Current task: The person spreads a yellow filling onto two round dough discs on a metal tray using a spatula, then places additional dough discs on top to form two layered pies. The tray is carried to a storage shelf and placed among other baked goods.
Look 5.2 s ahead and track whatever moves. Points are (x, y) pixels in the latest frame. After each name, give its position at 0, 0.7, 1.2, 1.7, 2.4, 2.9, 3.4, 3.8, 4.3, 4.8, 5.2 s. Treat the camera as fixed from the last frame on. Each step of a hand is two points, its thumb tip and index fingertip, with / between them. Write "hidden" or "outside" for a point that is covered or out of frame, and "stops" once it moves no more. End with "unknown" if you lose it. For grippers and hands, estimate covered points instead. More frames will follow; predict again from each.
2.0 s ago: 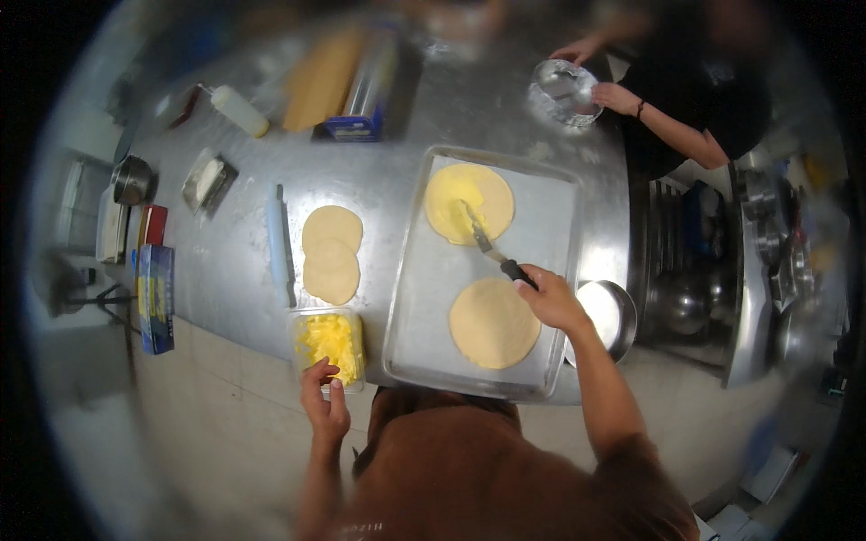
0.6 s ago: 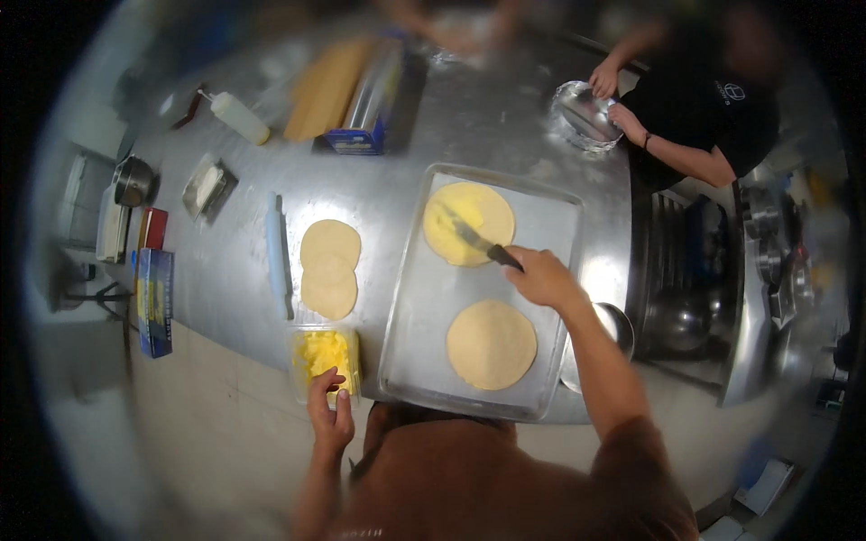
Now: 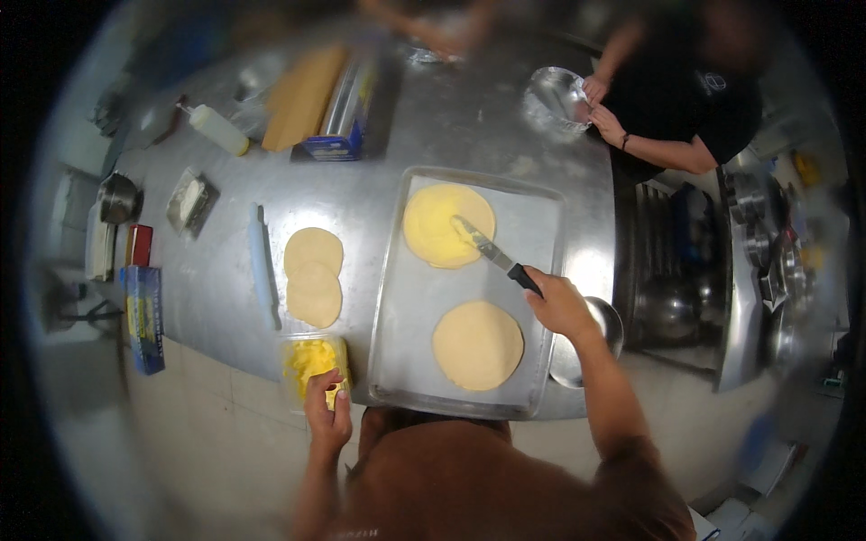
offset spatula with black handle: (498, 257) (489, 264) (515, 242) (535, 228) (517, 230) (512, 280) (361, 387) (372, 398) (424, 418) (369, 401) (358, 384)
left hand: (340, 392)/(336, 373) (347, 389)/(345, 371) (357, 388)/(353, 369) (353, 384)/(352, 365) (360, 371)/(362, 357) (359, 369)/(361, 357) (287, 380)/(292, 390) (299, 364)/(302, 377) (305, 365)/(302, 376) (304, 368)/(304, 376) (307, 375)/(303, 380)
right hand: (531, 293)/(529, 268) (518, 301)/(519, 276) (540, 280)/(542, 256) (556, 268)/(559, 243) (533, 283)/(538, 256) (522, 333)/(524, 303) (412, 416)/(392, 393) (404, 429)/(389, 411) (452, 474)/(442, 449) (387, 425)/(394, 410) (377, 393)/(384, 390)

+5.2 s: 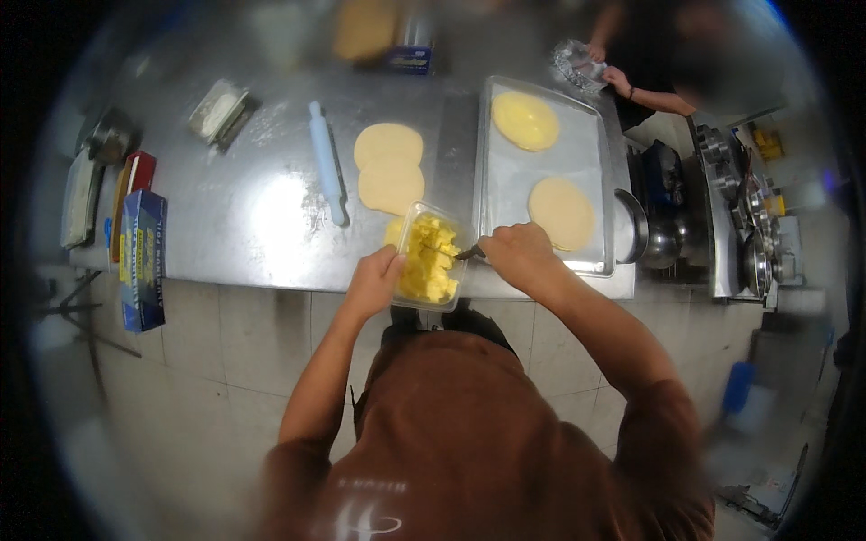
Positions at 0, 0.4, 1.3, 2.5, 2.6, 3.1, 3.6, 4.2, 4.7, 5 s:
offset spatula with black handle: (467, 254) (473, 266) (473, 308) (558, 129) (559, 130) (579, 139) (538, 133) (535, 143) (553, 126) (572, 142)
clear plastic container of yellow filling: (430, 258) (427, 260) (426, 258) (406, 264) stops
left hand: (402, 256)/(391, 269) (397, 256)/(387, 269) (396, 255)/(388, 270) (319, 286)/(326, 296) (297, 286)/(301, 290) (294, 270)/(272, 257) (299, 269)/(272, 263) stops
right hand: (493, 257)/(496, 255) (500, 267)/(500, 267) (504, 315)/(500, 302) (586, 166)/(578, 143) (586, 165)/(577, 143) (603, 174)/(596, 151) (552, 173)/(550, 150) (567, 176)/(551, 151) (578, 161)/(565, 137) (595, 180)/(583, 156)

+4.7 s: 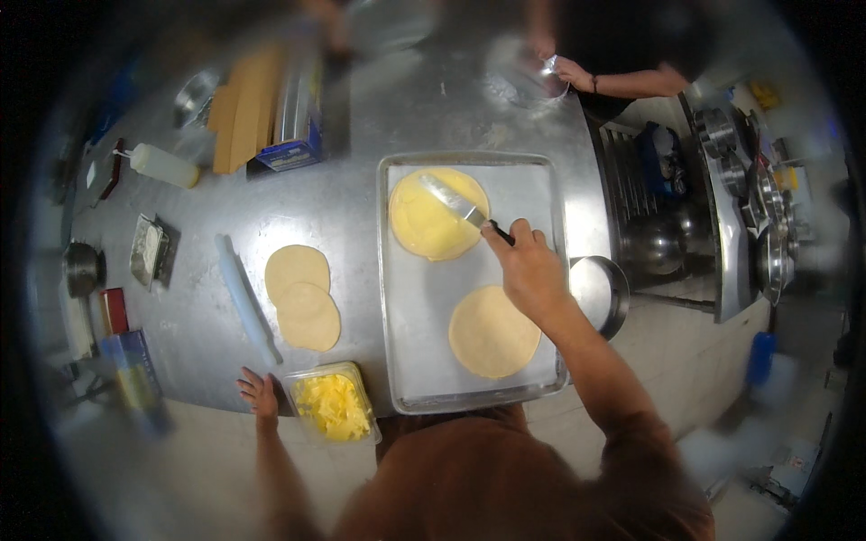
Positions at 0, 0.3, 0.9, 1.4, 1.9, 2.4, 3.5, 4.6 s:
offset spatula with black handle: (474, 215) (506, 227) (494, 240) (493, 264) (472, 242) (466, 233) (544, 253) (492, 212)
right hand: (512, 260)/(492, 229) (539, 278)/(523, 245) (536, 278)/(517, 252) (541, 298)/(520, 274) (525, 282)/(498, 255) (523, 267)/(498, 239) (564, 289)/(555, 263) (527, 244)/(529, 225)

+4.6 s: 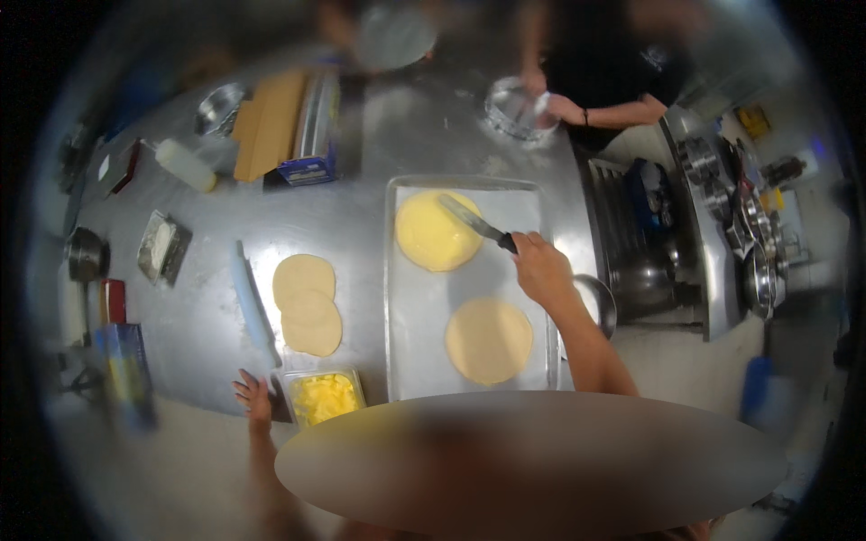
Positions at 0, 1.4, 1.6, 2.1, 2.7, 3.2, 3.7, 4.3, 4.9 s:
offset spatula with black handle: (487, 230) (520, 279) (498, 257) (487, 253) (528, 270) (532, 258) (508, 243) (520, 341) (384, 416)
clear plastic container of yellow filling: (326, 399) (326, 399) (326, 399) (326, 399) (326, 399) (326, 399) (326, 399) (326, 399) (348, 400)
right hand: (519, 259)/(521, 241) (554, 291)/(546, 271) (540, 276)/(532, 255) (533, 279)/(527, 258) (557, 289)/(553, 269) (561, 289)/(560, 268) (539, 277)/(541, 262) (542, 393)/(543, 367) (406, 434)/(420, 428)

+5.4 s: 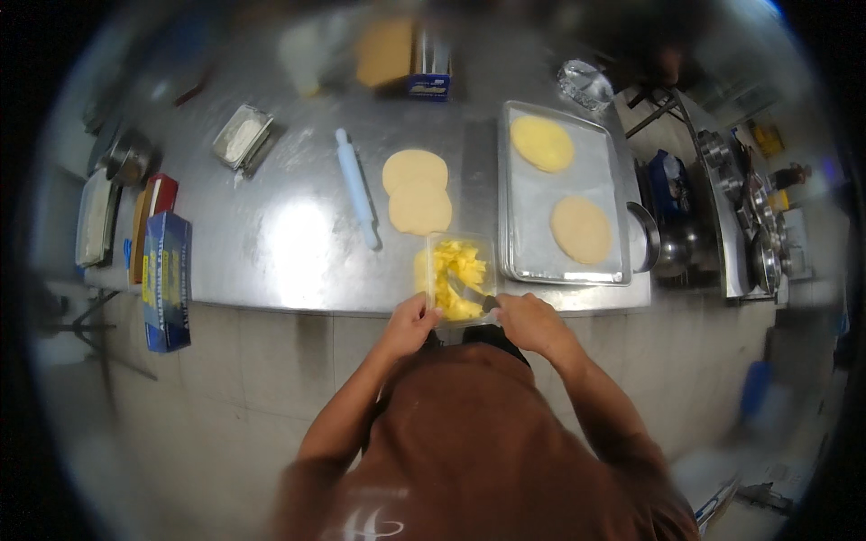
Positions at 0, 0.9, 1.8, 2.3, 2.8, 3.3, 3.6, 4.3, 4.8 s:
offset spatula with black handle: (479, 299) (597, 269) (591, 246) (589, 259) (598, 224) (611, 233) (591, 272) (592, 243) (560, 286)
clear plastic container of yellow filling: (460, 279) (443, 283) (439, 276) (439, 276) (439, 276) (439, 276) (439, 276) (442, 278) (456, 269)
left hand: (439, 309)/(426, 318) (404, 313)/(404, 319) (390, 328)/(393, 328) (407, 329)/(411, 324) (403, 337)/(406, 330) (395, 338)/(401, 333) (387, 327)/(396, 326) (408, 316)/(405, 318) (426, 306)/(424, 306)
right hand: (496, 312)/(505, 314) (605, 306)/(600, 290) (612, 279)/(606, 254) (619, 287)/(605, 264) (626, 246)/(611, 229) (639, 265)/(627, 244) (622, 298)/(610, 277) (621, 283)/(611, 260) (601, 315)/(586, 287)

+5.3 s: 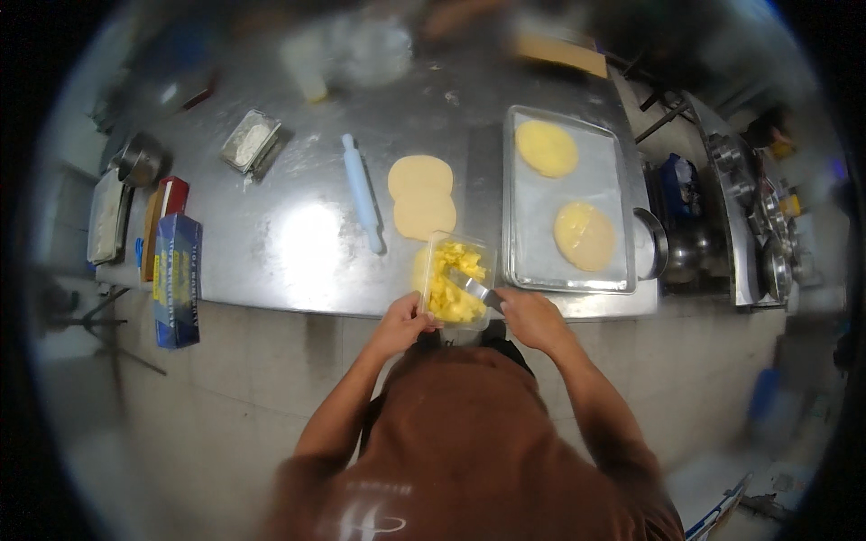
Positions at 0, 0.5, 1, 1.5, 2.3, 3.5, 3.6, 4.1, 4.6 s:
offset spatula with black handle: (486, 295) (530, 298) (606, 272) (617, 257) (634, 265) (636, 271) (636, 269) (608, 251) (616, 281)
clear plastic container of yellow filling: (456, 281) (450, 282) (437, 284) (431, 284) (431, 284) (431, 284) (431, 284) (431, 284) (443, 283)
left hand: (430, 312)/(424, 315) (418, 316)/(414, 314) (398, 313)/(396, 313) (381, 310)/(382, 315) (344, 316)/(359, 319) (354, 305)/(357, 308) (354, 304)/(357, 308) (382, 312)/(385, 315) (408, 315)/(404, 319)
right hand: (506, 307)/(500, 295) (560, 329)/(550, 312) (626, 318)/(621, 293) (642, 295)/(635, 273) (654, 305)/(646, 284) (650, 311)/(647, 289) (651, 308)/(647, 284) (619, 299)/(616, 271) (644, 330)/(638, 302)

